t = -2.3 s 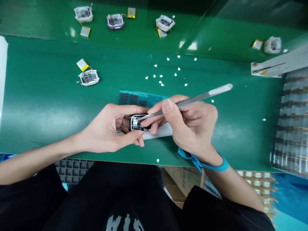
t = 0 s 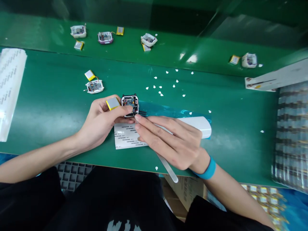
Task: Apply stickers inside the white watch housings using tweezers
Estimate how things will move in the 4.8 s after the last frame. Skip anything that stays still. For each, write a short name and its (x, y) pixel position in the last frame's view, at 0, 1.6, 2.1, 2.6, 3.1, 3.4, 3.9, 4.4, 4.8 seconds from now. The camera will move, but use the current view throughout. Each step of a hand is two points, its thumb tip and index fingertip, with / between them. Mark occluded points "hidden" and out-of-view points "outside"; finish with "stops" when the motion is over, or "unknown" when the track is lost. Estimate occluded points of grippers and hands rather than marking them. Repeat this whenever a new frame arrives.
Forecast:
metal tweezers: (160, 156) (172, 149) (168, 140) (163, 140) (162, 147) (163, 128) (155, 146) (152, 128) (202, 108)
black watch housing with battery: (129, 106) (35, 34) (35, 34) (35, 34) (35, 34) (35, 34) (35, 34) (35, 34) hidden
white watch housing with battery: (78, 30) (78, 38) (145, 121) (140, 123) (139, 131) (139, 131) (139, 126) (137, 133) (143, 137)
left hand: (135, 107)/(125, 113) (88, 27)/(78, 27) (147, 117)/(155, 109) (143, 119)/(150, 115) (147, 128)/(147, 128) (147, 131)/(148, 129) (146, 128)/(140, 121) (142, 131)/(139, 132) (145, 135)/(146, 135)
right hand: (142, 135)/(136, 131) (152, 130)/(147, 122) (153, 125)/(155, 122) (153, 126)/(146, 123) (159, 126)/(147, 124) (167, 116)/(154, 111) (157, 130)/(144, 121) (145, 129)/(142, 125) (181, 103)/(161, 130)

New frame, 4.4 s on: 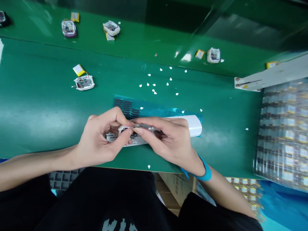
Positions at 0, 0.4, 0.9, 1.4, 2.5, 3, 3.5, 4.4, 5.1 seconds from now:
metal tweezers: (144, 127) (193, 108) (165, 118) (177, 110) (175, 111) (173, 113) (174, 112) (188, 111) (174, 107)
white watch housing with battery: (127, 133) (131, 137) (129, 133) (127, 135) (137, 136) (137, 137) (137, 136) (136, 139) (132, 136)
left hand: (134, 130)/(130, 132) (137, 135)/(138, 134) (133, 131)/(135, 132) (134, 133)/(139, 132) (137, 146)/(148, 139) (137, 146)/(149, 137) (138, 146)/(148, 137) (138, 139)/(146, 141) (133, 136)/(143, 136)
right hand: (137, 129)/(134, 124) (173, 102)/(153, 130) (147, 121)/(150, 134) (162, 109)/(158, 124) (158, 108)/(150, 123) (157, 111)/(150, 126) (155, 110)/(148, 126) (168, 107)/(159, 119) (155, 107)/(154, 121)

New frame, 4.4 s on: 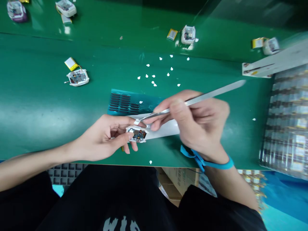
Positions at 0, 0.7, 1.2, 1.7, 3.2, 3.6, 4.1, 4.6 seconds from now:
metal tweezers: (192, 101) (175, 98) (163, 102) (194, 113) (155, 146) (155, 142) (149, 131) (168, 137)
white watch housing with battery: (137, 135) (137, 131) (127, 120) hidden (112, 94) (79, 14) outside outside
left hand: (138, 135)/(146, 136) (133, 132)/(142, 131) (127, 121)/(134, 119) (105, 102)/(120, 110) (122, 101)/(119, 86) (93, 26)/(87, 23) (43, 0)/outside (47, 15)/(34, 6)
right hand: (168, 99)/(159, 113) (155, 100)/(154, 116) (149, 106)/(141, 111) (167, 103)/(159, 85) (138, 129)/(127, 123) (146, 125)/(130, 120) (143, 124)/(132, 117) (153, 112)/(132, 118)

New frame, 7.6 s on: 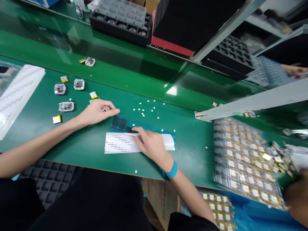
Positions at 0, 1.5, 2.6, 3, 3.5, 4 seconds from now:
metal tweezers: (135, 134) (125, 143) (119, 141) (130, 135) (122, 143) (122, 140)
white watch housing with battery: (105, 108) (115, 123) (115, 123) (113, 121) (113, 124) (113, 124)
left hand: (119, 109)/(115, 116) (113, 126)/(123, 120) (112, 125)/(125, 118) (117, 122)/(122, 121) (119, 126)/(120, 127) (116, 126)/(117, 122)
right hand: (131, 134)/(131, 131) (123, 131)/(117, 128) (126, 130)/(115, 125) (124, 127)/(118, 123) (127, 128)/(120, 121) (129, 130)/(121, 122)

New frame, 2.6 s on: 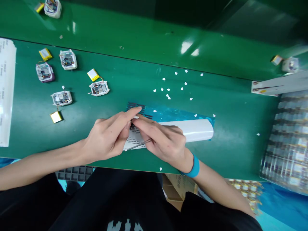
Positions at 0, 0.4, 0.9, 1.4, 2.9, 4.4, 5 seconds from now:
metal tweezers: (140, 145) (156, 138) (146, 149) (145, 146) (240, 128) (190, 140) (218, 150)
white watch housing with battery: (133, 125) (128, 123) (128, 127) (128, 126) (145, 146) (144, 141) (142, 135)
left hand: (126, 124)/(145, 112) (133, 119)/(141, 115) (138, 125)/(139, 125) (132, 124)/(134, 118) (139, 144)/(147, 148) (142, 149)/(158, 136) (139, 134)/(150, 130)
right hand: (147, 126)/(132, 123) (144, 124)/(136, 120) (149, 124)/(138, 117) (154, 128)/(139, 118) (207, 120)/(172, 132) (169, 132)/(156, 137) (173, 133)/(160, 128)

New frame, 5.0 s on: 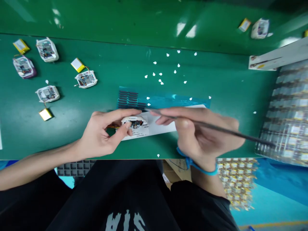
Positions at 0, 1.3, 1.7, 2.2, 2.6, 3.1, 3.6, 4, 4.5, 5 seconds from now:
metal tweezers: (207, 126) (175, 147) (154, 144) (144, 144) (143, 144) (156, 141) (169, 147) (185, 144) (231, 141) (159, 129)
white watch housing with battery: (134, 123) (108, 78) (123, 94) (118, 97) (119, 98) (120, 96) (97, 16) (79, 13) stops
white watch housing with battery: (260, 29) (260, 29) (260, 29) (260, 29) (260, 29) (260, 29) (260, 29) outside hidden (131, 119)
left hand: (131, 123)/(142, 117) (113, 83)/(113, 87) (122, 95)/(119, 99) (120, 98)/(109, 107) (122, 99)/(112, 107) (127, 102)/(121, 86) outside (235, 12)/(228, 15) (208, 14)/(205, 9) (138, 119)/(129, 112)
right hand: (163, 116)/(149, 112) (152, 124)/(146, 114) (139, 129)/(132, 120) (134, 127)/(124, 120) (132, 128)/(123, 122) (139, 126)/(128, 122) (151, 128)/(145, 119) (165, 127)/(156, 124) (214, 130)/(187, 116) (144, 120)/(142, 114)

